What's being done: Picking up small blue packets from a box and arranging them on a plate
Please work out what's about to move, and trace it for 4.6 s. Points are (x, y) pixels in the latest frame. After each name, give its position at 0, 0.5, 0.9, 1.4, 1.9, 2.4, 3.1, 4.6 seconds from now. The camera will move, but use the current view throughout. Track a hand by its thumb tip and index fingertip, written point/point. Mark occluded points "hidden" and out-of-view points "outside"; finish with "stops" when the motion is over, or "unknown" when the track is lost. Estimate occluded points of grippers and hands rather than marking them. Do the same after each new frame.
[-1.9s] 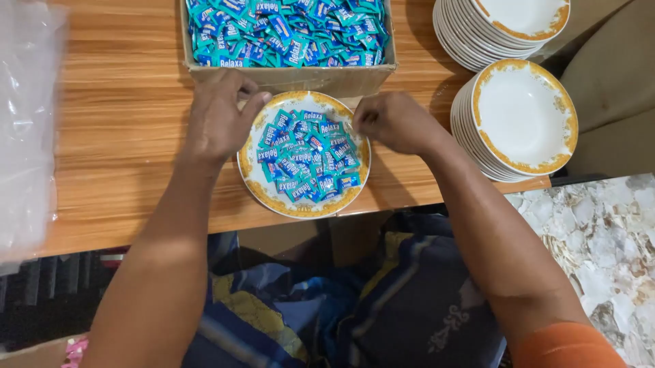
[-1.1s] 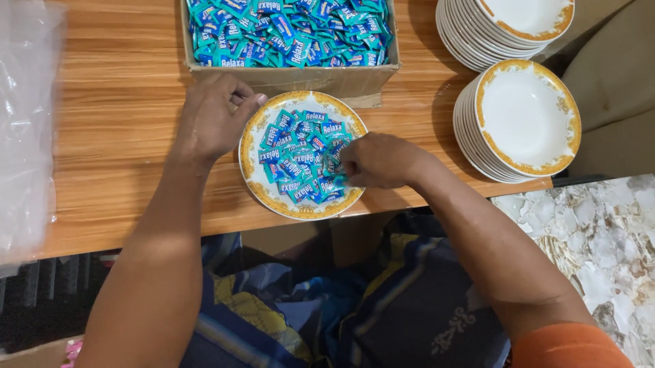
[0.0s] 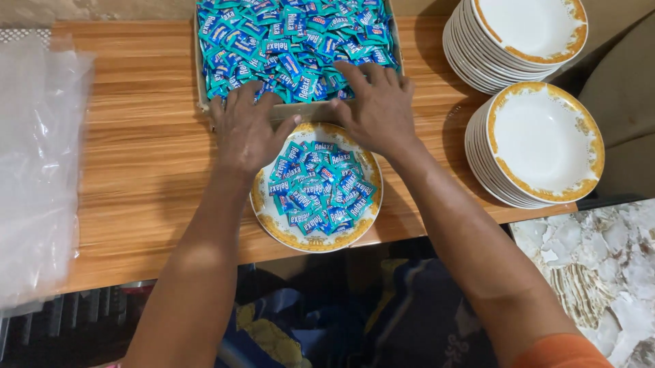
blue-teal candy packet: hidden hidden (357, 83) (341, 117) (337, 133) (339, 140) (325, 152) hidden
blue-teal candy packet: hidden hidden hidden (272, 102) (304, 136) (309, 154) (308, 148) hidden
left hand: (297, 118)/(276, 106) (281, 115)/(260, 101) (302, 118)/(300, 97) (281, 103)/(275, 100) (302, 143)/(295, 137) (312, 164)/(312, 148) (308, 156)/(308, 146) (294, 109)/(279, 99)
right hand: (334, 101)/(342, 62) (317, 106)/(316, 79) (359, 90)/(353, 85) (348, 123)/(343, 116) (343, 136)/(342, 127) (347, 143)/(346, 136) (338, 153)/(324, 144) (348, 116)/(346, 110)

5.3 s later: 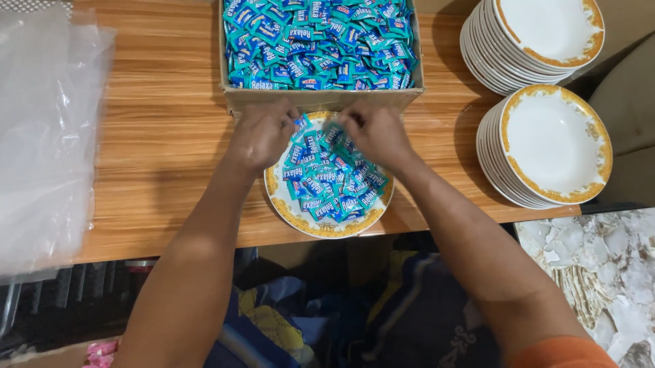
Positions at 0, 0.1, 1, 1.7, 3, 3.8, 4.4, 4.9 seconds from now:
left hand: (294, 127)/(294, 123) (294, 132)/(298, 135) (306, 107)/(301, 100) (310, 101)/(291, 68) (280, 140)/(277, 143) (289, 105)/(272, 86) (324, 108)/(306, 91) (325, 98)/(309, 91)
right hand: (345, 123)/(344, 120) (359, 115)/(359, 110) (329, 109)/(332, 90) (372, 80)/(371, 68) (369, 92)/(370, 89) (396, 84)/(402, 70) (371, 91)/(381, 64) (379, 85)/(387, 63)

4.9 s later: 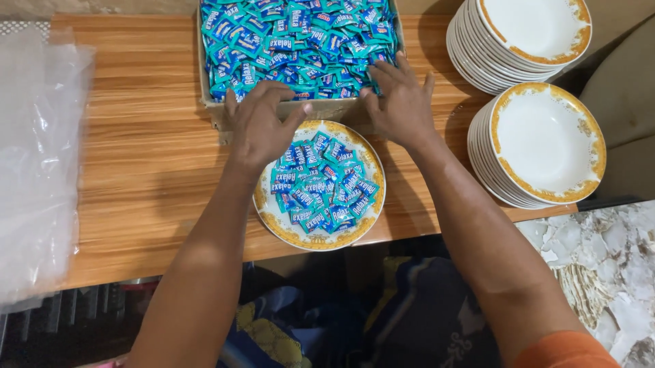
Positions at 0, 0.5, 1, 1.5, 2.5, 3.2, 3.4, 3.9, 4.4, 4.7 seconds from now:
blue-teal candy packet: hidden (283, 135) (275, 170) hidden hidden hidden hidden hidden hidden hidden
blue-teal candy packet: hidden (343, 118) (335, 152) (298, 190) hidden hidden hidden hidden hidden hidden
blue-teal candy packet: hidden hidden hidden hidden hidden (270, 101) (282, 122) (285, 152) hidden hidden
blue-teal candy packet: hidden hidden hidden hidden hidden (385, 84) (382, 66) (320, 180) stops
left hand: (310, 108)/(294, 101) (273, 138)/(272, 131) (266, 173)/(273, 173) (261, 147)/(255, 148) (294, 114)/(268, 83) (264, 102)/(276, 95) (280, 129)/(282, 113) (286, 159)/(281, 151) (319, 155)/(307, 141) (289, 116)/(263, 102)
right hand: (364, 92)/(371, 70) (345, 123)/(350, 108) (343, 151)/(339, 143) (304, 193)/(300, 189) (378, 88)/(391, 71) (379, 87)/(383, 77) (388, 78)/(396, 75) (327, 190)/(327, 184) (378, 105)/(378, 96) (360, 104)/(362, 83)

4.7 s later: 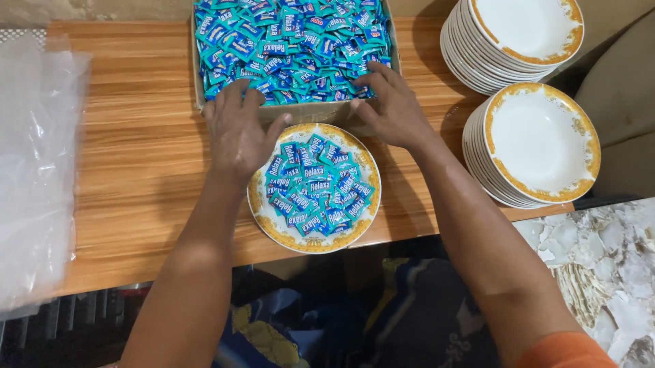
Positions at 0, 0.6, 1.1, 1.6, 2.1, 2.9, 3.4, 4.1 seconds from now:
blue-teal candy packet: hidden hidden (286, 114) (277, 149) (295, 178) hidden hidden hidden
blue-teal candy packet: hidden hidden (359, 90) (315, 189) hidden hidden hidden hidden
left hand: (287, 117)/(261, 103) (284, 116)/(269, 96) (276, 129)/(290, 121) (270, 162)/(277, 142) (292, 176)/(295, 176) (289, 122)/(265, 101) (293, 114)/(273, 93) (274, 125)/(268, 114)
right hand: (357, 105)/(359, 84) (359, 104)/(358, 82) (361, 94)/(363, 83) (318, 194)/(319, 188) (360, 156)/(361, 148) (367, 107)/(373, 87) (362, 111)/(364, 98) (370, 94)/(378, 78)

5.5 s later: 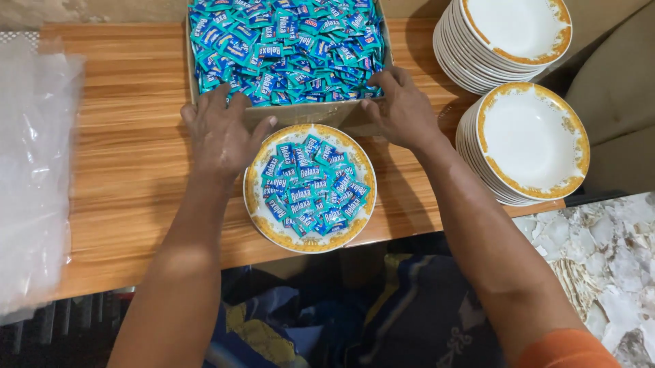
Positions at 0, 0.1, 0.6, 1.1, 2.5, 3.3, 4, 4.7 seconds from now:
blue-teal candy packet: hidden hidden (369, 94) (351, 115) (316, 187) stops
blue-teal candy packet: hidden hidden hidden hidden hidden (355, 101) (320, 170) (320, 170)
left hand: (273, 121)/(245, 106) (276, 122)/(249, 109) (244, 109)/(245, 102) (242, 106)/(236, 91) (281, 119)/(258, 105) (270, 109)/(263, 102) (282, 157)/(289, 148) (270, 129)/(254, 102)
right hand: (368, 105)/(374, 85) (364, 101)/(371, 87) (375, 103)/(368, 91) (360, 111)/(359, 106) (355, 105)/(359, 82) (366, 93)/(364, 98) (349, 134)/(347, 132) (346, 113)/(341, 81)

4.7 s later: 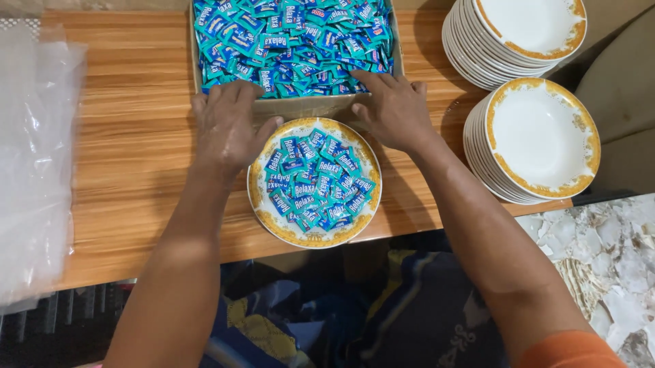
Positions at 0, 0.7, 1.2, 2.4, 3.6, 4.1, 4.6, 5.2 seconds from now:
blue-teal candy packet: hidden (346, 81) (359, 88) (330, 140) hidden hidden hidden hidden
blue-teal candy packet: hidden hidden hidden hidden (253, 97) (296, 172) hidden hidden
blue-teal candy packet: hidden hidden hidden hidden hidden hidden (346, 92) (346, 187)
left hand: (278, 122)/(262, 94) (271, 108)/(257, 101) (241, 93)/(252, 89) (289, 166)/(293, 163) (263, 97)/(252, 92) (291, 177)/(296, 169) (274, 110)/(257, 92) (295, 111)/(272, 95)
right hand: (357, 107)/(353, 74) (353, 90)/(344, 75) (370, 82)/(362, 82) (338, 141)/(335, 134) (350, 92)/(342, 68) (337, 95)/(335, 75) (358, 87)/(355, 85) (361, 196)/(355, 193)

